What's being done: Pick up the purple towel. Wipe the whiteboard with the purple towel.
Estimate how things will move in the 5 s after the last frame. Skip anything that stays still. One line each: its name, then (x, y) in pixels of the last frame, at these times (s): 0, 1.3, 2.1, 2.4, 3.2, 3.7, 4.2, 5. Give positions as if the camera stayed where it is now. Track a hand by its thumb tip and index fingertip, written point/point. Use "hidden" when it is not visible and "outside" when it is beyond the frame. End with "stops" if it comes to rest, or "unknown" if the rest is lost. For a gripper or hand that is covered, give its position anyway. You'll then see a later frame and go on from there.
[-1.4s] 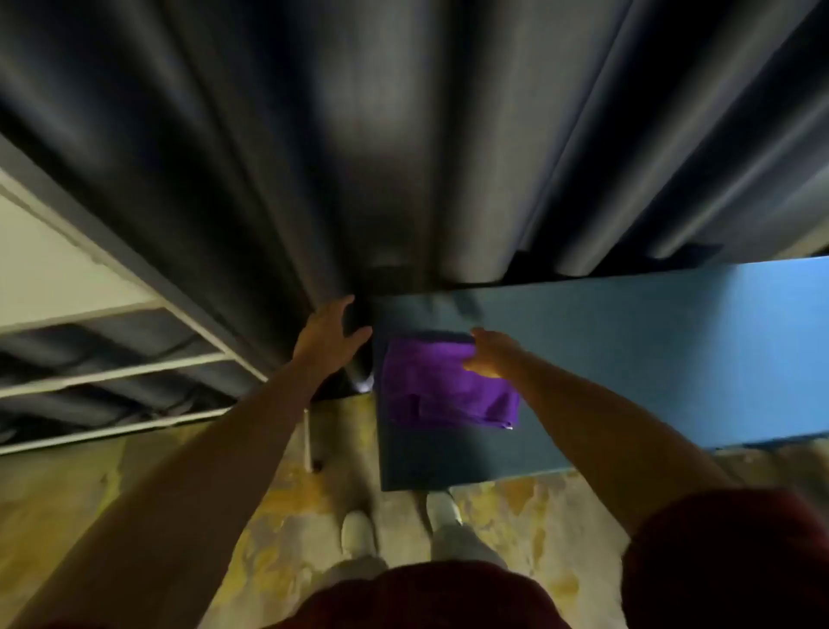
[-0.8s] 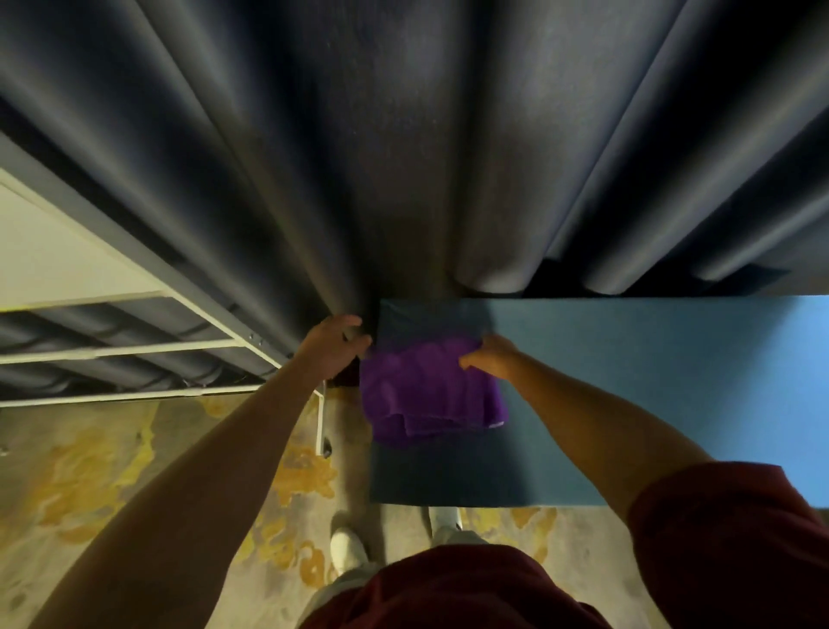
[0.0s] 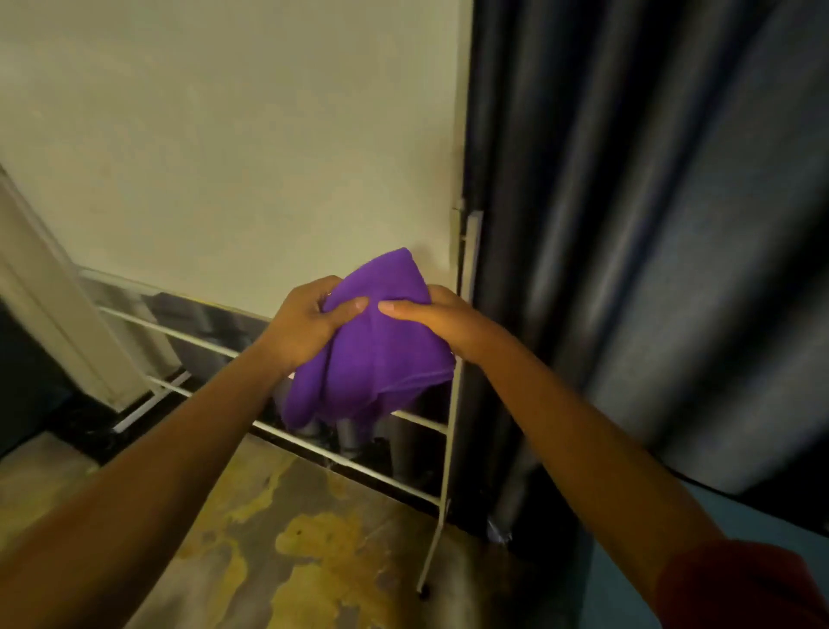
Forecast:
purple towel: (372, 344) outside outside outside outside outside outside outside
left hand: (363, 303)/(362, 306) outside outside outside outside outside outside outside
right hand: (379, 306)/(377, 300) outside outside outside outside outside outside outside

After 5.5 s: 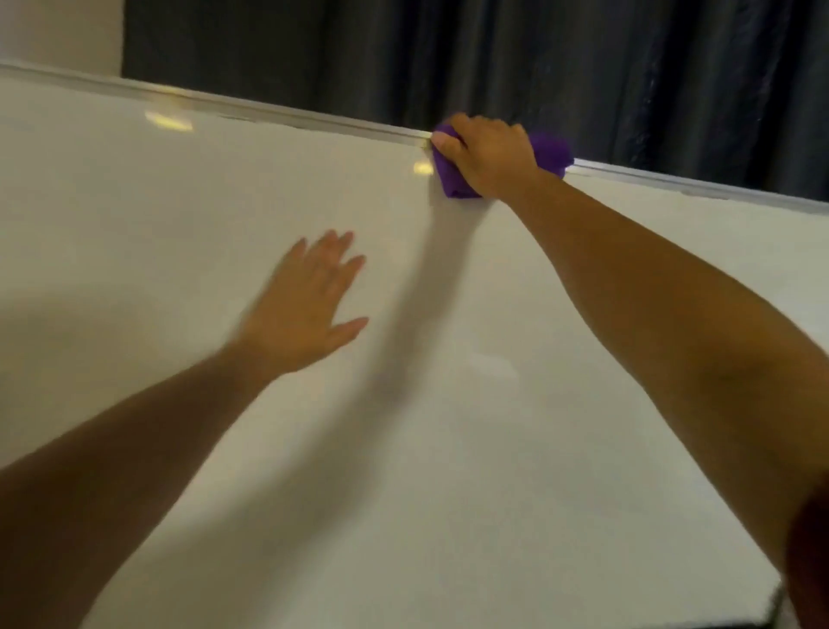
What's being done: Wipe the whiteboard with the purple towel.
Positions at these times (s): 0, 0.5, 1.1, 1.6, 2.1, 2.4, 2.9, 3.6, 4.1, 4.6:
purple towel: (499, 160) (505, 164) (791, 215) (655, 191) (751, 214) outside outside outside outside outside
left hand: (362, 318)/(350, 259) (547, 327)/(562, 288) (557, 330)/(572, 292) (632, 335)/(643, 308) (673, 327)/(696, 300) (704, 336)/(710, 303) (828, 322)/outside (796, 323)/(801, 298) (804, 326)/(810, 290) outside
right hand: (440, 134)/(453, 127) (457, 152)/(455, 128) (743, 200)/(741, 184) (611, 178)/(600, 157) (722, 199)/(711, 178) outside outside outside outside outside

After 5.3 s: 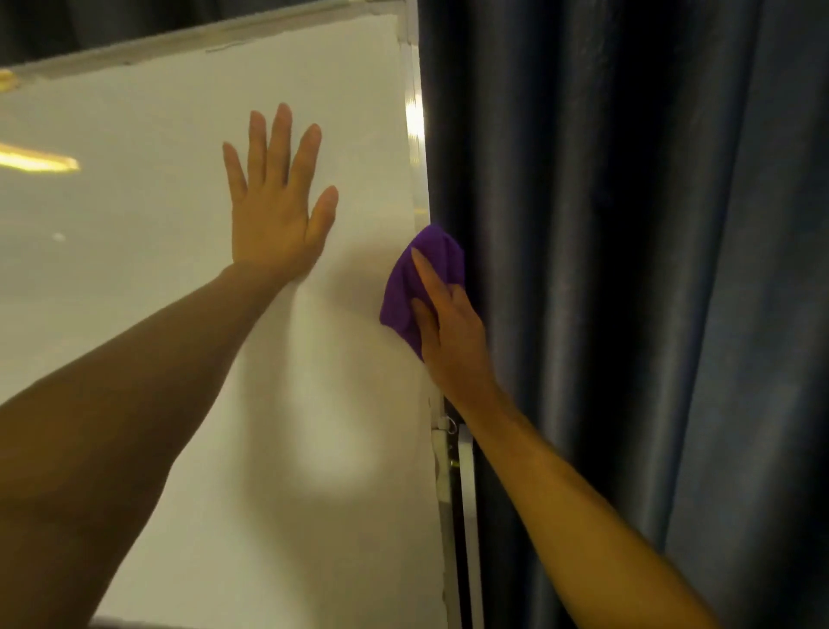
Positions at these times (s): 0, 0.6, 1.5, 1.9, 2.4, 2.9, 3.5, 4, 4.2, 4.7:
purple towel: (422, 285) (437, 357) (474, 492) (473, 428) (462, 519) (477, 545) (485, 600) (467, 552) (477, 595) (485, 529)
left hand: (333, 186)/(308, 125) (362, 188)/(328, 136) (429, 310)/(385, 252) (435, 310)/(389, 253) (412, 297)/(374, 251) (421, 310)/(388, 258) (410, 359)/(384, 297) (419, 356)/(387, 295) (413, 352)/(384, 295) (428, 355)/(392, 299)
right hand: (415, 301)/(423, 253) (439, 368)/(430, 332) (475, 516)/(483, 487) (465, 441)/(490, 406) (467, 540)/(472, 500) (475, 567)/(486, 539) (487, 609)/(493, 583) (469, 559)/(488, 544) (469, 601)/(486, 577) (478, 540)/(496, 504)

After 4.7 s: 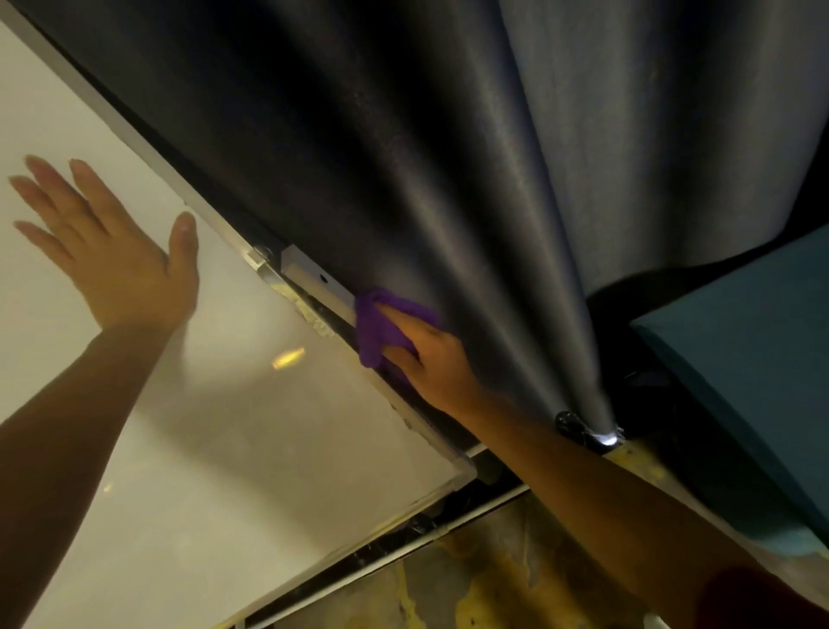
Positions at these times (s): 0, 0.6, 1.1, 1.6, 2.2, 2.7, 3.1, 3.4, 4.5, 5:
purple towel: (389, 329) (395, 376) (351, 405) (334, 395) (386, 468) (392, 461) (443, 491) (440, 509) (415, 500) (359, 541)
left hand: (185, 206)/(75, 166) (192, 219)/(64, 161) (234, 320)/(134, 255) (250, 324)/(136, 261) (244, 334)/(144, 268) (241, 331)/(140, 271) (347, 471)/(359, 425) (358, 513)/(383, 464) (319, 503)/(344, 464) (314, 519)/(338, 473)
right hand: (388, 342)/(385, 302) (370, 393)/(372, 354) (333, 408)/(341, 370) (319, 399)/(345, 365) (383, 459)/(406, 427) (388, 454)/(405, 428) (437, 487)/(455, 457) (442, 494)/(468, 469) (427, 498)/(457, 490) (369, 536)/(396, 525)

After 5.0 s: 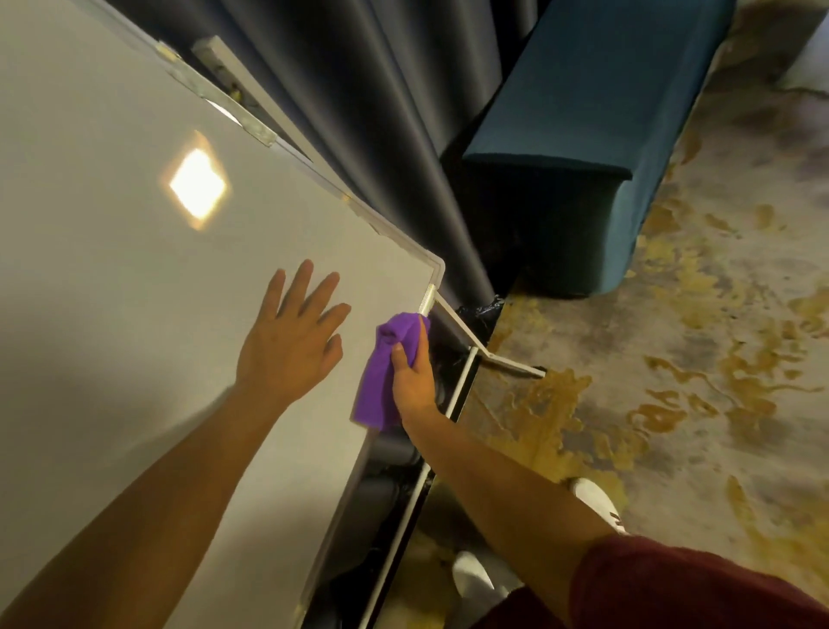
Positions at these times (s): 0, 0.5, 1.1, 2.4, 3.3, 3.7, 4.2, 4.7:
purple towel: (390, 370) (331, 491) (355, 465) outside outside outside outside outside
left hand: (346, 337)/(343, 288) (312, 409)/(315, 354) (219, 578)/(212, 505) outside outside outside outside outside
right hand: (397, 345)/(410, 339) (341, 470)/(352, 459) (362, 453)/(378, 427) outside outside outside outside outside

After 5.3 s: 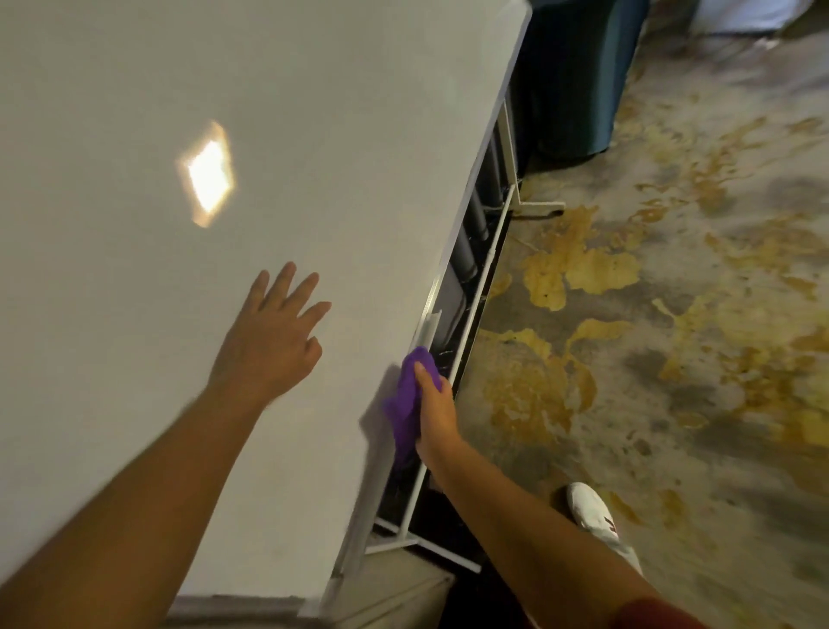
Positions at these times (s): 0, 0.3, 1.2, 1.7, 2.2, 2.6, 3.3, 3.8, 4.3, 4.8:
purple towel: (412, 399) (430, 326) (366, 495) (363, 581) (425, 291) (407, 375) (365, 263) (411, 328) (357, 481) (341, 496)
left hand: (317, 332)/(323, 291) (315, 329)/(320, 290) (311, 354)/(311, 319) (292, 397)/(291, 358) (264, 393)/(264, 356) (266, 392)/(261, 356) (263, 395)/(264, 365) (270, 389)/(263, 361) (276, 393)/(267, 363) (282, 388)/(296, 375)
right hand: (414, 368)/(418, 374) (429, 324)/(455, 284) (361, 483)/(377, 434) (359, 561)/(363, 492) (428, 337)/(397, 305) (400, 427)/(375, 399) (387, 263)/(355, 214) (421, 363)/(389, 347) (370, 534)/(330, 529) (346, 492)/(296, 455)

